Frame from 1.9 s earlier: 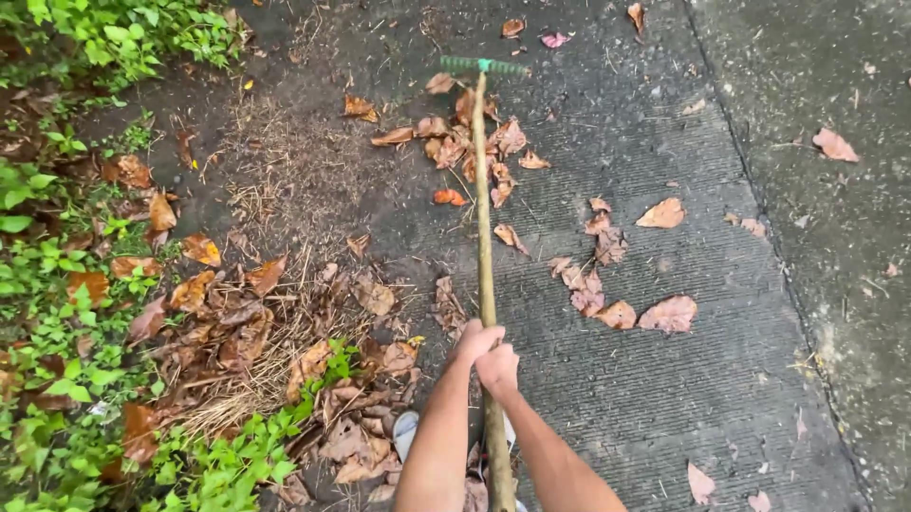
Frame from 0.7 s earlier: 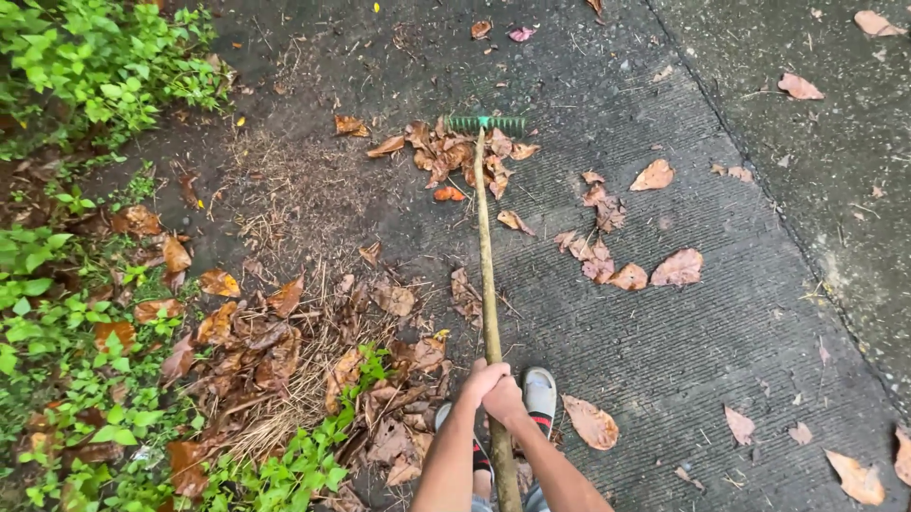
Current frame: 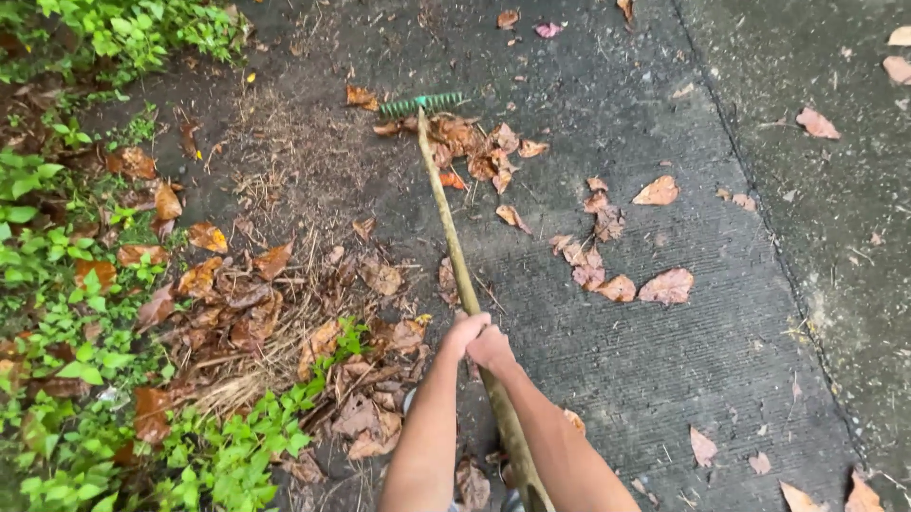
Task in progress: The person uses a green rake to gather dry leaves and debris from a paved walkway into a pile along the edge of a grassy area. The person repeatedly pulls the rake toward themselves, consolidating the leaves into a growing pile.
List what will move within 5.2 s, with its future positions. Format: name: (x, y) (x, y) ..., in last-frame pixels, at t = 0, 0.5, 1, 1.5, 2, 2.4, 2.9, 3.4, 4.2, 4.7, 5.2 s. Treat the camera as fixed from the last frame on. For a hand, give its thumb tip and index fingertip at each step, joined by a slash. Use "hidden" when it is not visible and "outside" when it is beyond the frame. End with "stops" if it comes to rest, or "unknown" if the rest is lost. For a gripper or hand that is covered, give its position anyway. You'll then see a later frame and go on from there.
green rake with wooden handle: (461, 277) (497, 293) (476, 275) (465, 309) (494, 340) (483, 342) (454, 355) (421, 383) (437, 436) (378, 464) (356, 472)
bunch of dry brown leaves: (467, 146) (486, 157) (476, 158) (476, 158) (483, 185) (478, 189) (469, 191) (458, 208) (451, 236) (433, 253) (417, 269)
left hand: (497, 320)/(483, 319) (542, 378)/(537, 381) (494, 371)/(490, 368) (480, 356)/(468, 348) (519, 403)/(502, 397) (507, 408)/(492, 402) (471, 421)/(459, 413) (436, 450)/(425, 436) (461, 488)/(453, 473) outside outside
right hand: (469, 340)/(486, 347) (528, 394)/(546, 399) (476, 381)/(488, 398) (444, 369)/(456, 385) (486, 423)/(495, 435) (477, 430)/(483, 442) (434, 437)/(440, 449) (396, 464)/(402, 473) outside outside outside

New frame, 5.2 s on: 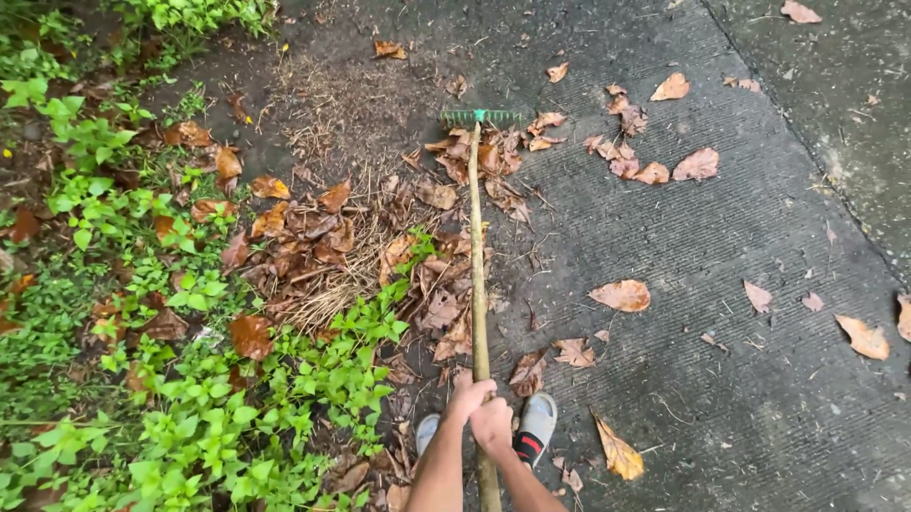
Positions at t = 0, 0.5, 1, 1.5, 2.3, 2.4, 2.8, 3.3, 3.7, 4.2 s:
green rake with wooden handle: (478, 284) (546, 254) (554, 266) (547, 269) (522, 275) (521, 278) (514, 297) (513, 284) (584, 265) (619, 284)
left hand: (494, 390)/(490, 383) (558, 313)/(548, 316) (558, 316)/(549, 321) (554, 305)/(538, 296) (529, 306)/(521, 298) (529, 307)/(521, 300) (517, 356)/(510, 359) (502, 373)/(488, 368) (577, 324)/(559, 324) (619, 338)/(599, 337)
right hand: (475, 405)/(475, 415) (538, 333)/(534, 344) (551, 339)/(546, 349) (531, 333)/(524, 341) (503, 328)/(496, 335) (505, 330)/(498, 336) (495, 380)/(487, 384) (478, 388)/(486, 376) (569, 321)/(563, 327) (603, 327)/(602, 333)

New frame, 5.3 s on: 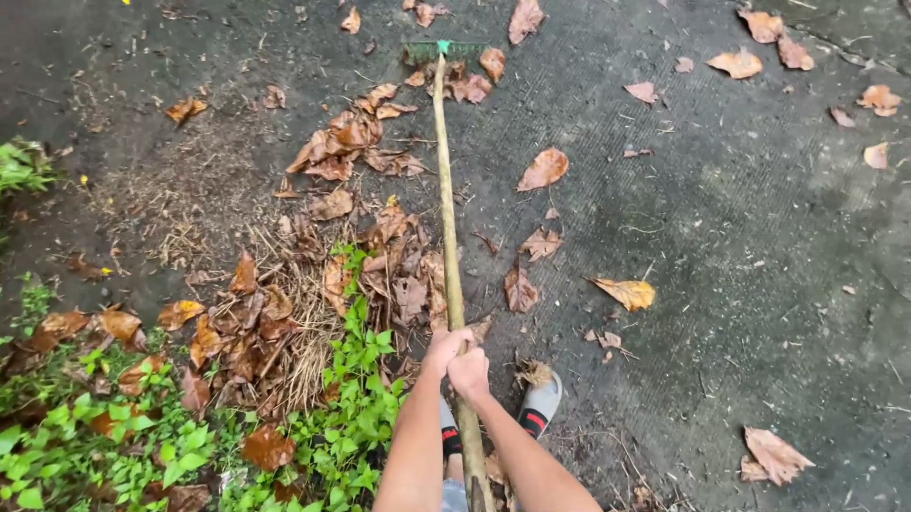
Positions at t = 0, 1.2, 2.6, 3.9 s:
green rake with wooden handle: (450, 253) (521, 233) (484, 264) (478, 274)
left hand: (479, 342)/(468, 341) (537, 298)/(524, 298) (502, 330)/(496, 329) (503, 346)/(498, 351)
right hand: (456, 365)/(460, 349) (502, 297)/(511, 304) (473, 379)/(478, 390) (475, 389)/(470, 398)

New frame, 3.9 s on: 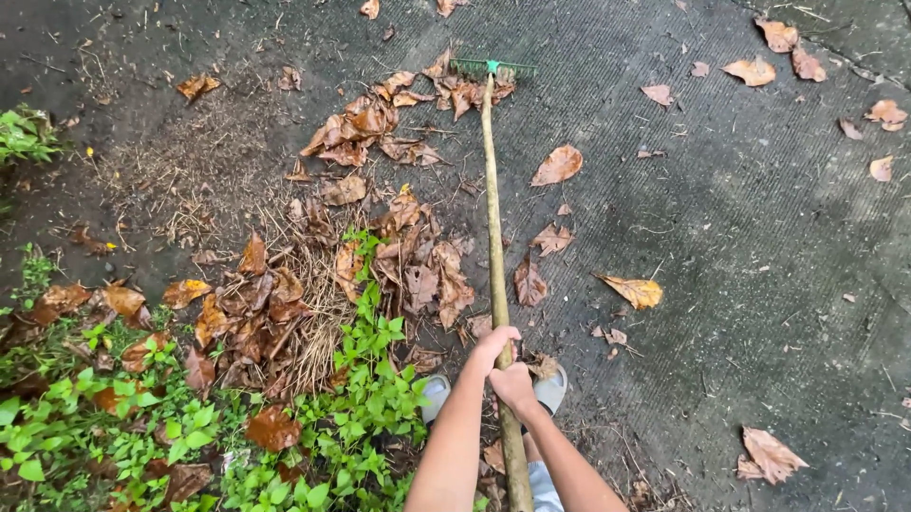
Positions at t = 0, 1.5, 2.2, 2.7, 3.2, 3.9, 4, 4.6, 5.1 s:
green rake with wooden handle: (497, 265) (434, 273) (459, 300) (431, 341) (413, 358) (490, 327) (487, 324) (437, 365) (424, 345)
bunch of dry brown leaves: (357, 128) (357, 128) (344, 156) (340, 183) (352, 192) stops
left hand: (519, 336)/(513, 341) (465, 307)/(465, 309) (502, 350)/(500, 350) (477, 420)/(474, 409) (466, 472)/(464, 467) (507, 355)/(501, 351) (503, 357)/(497, 350) (452, 469)/(448, 443) (460, 440)/(456, 424)
right hand: (492, 377)/(487, 386) (443, 342)/(450, 350) (487, 392)/(498, 398) (450, 460)/(464, 467) outside (476, 395)/(479, 391) (471, 389)/(477, 384) (425, 486)/(423, 486) (441, 470)/(436, 477)

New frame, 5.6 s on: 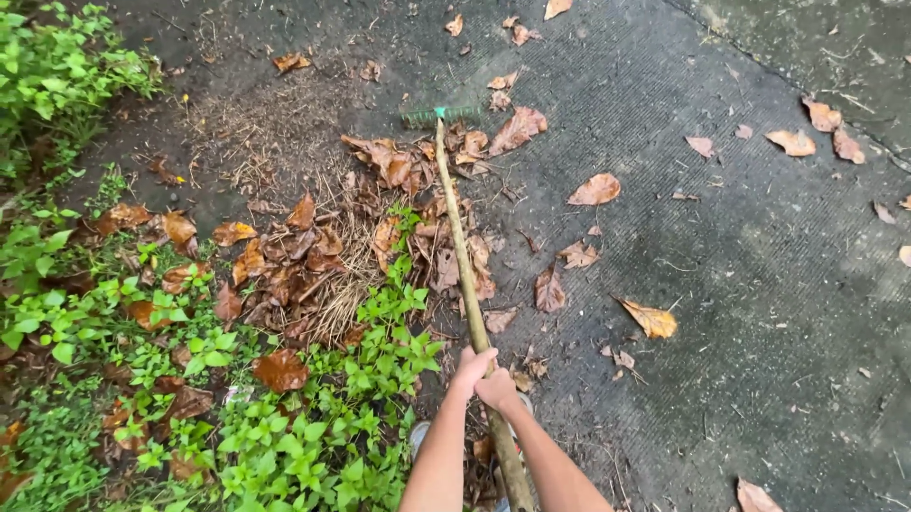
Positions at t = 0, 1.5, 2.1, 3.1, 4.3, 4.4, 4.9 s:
green rake with wooden handle: (467, 284) (479, 281) (432, 236) (319, 256) (301, 233) (284, 243) (274, 297)
bunch of dry brown leaves: (408, 158) (413, 156) (387, 158) stops
left hand: (495, 352)/(489, 353) (516, 365)/(509, 366) (483, 309)/(480, 309) (391, 280)/(391, 281) (398, 226)/(399, 229) (383, 232)/(381, 233) (338, 255)/(346, 260)
right hand: (478, 374)/(473, 379) (492, 390)/(503, 408) (470, 337)/(482, 349) (385, 309)/(402, 311) (416, 249)/(427, 246) (393, 256)/(409, 251) (382, 272)/(392, 268)

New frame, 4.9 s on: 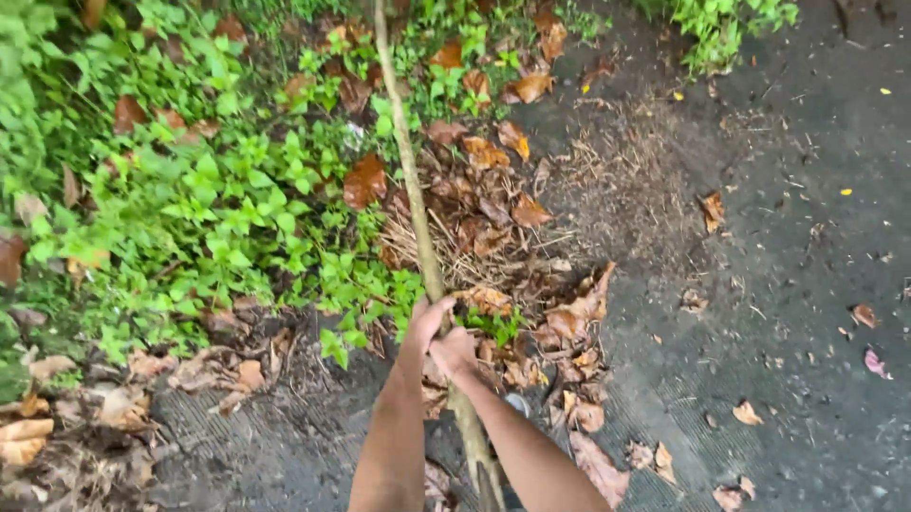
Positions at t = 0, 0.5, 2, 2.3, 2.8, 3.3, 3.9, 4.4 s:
green rake with wooden handle: (421, 230) (411, 273) (500, 286) (506, 296) (515, 309) (486, 318) (518, 334) (551, 335)
left hand: (453, 305)/(449, 309) (443, 316)/(444, 318) (536, 357)/(529, 352) (535, 305)/(518, 315) (551, 372)/(544, 375) (509, 390)/(506, 395) (564, 466)/(564, 463) (611, 401)/(590, 401)
right hand: (429, 346)/(436, 354) (421, 362)/(424, 364) (513, 405)/(517, 398) (501, 364)/(512, 353) (523, 421)/(531, 416) (525, 395)/(532, 400) (520, 401)/(524, 403) (580, 454)/(584, 453)

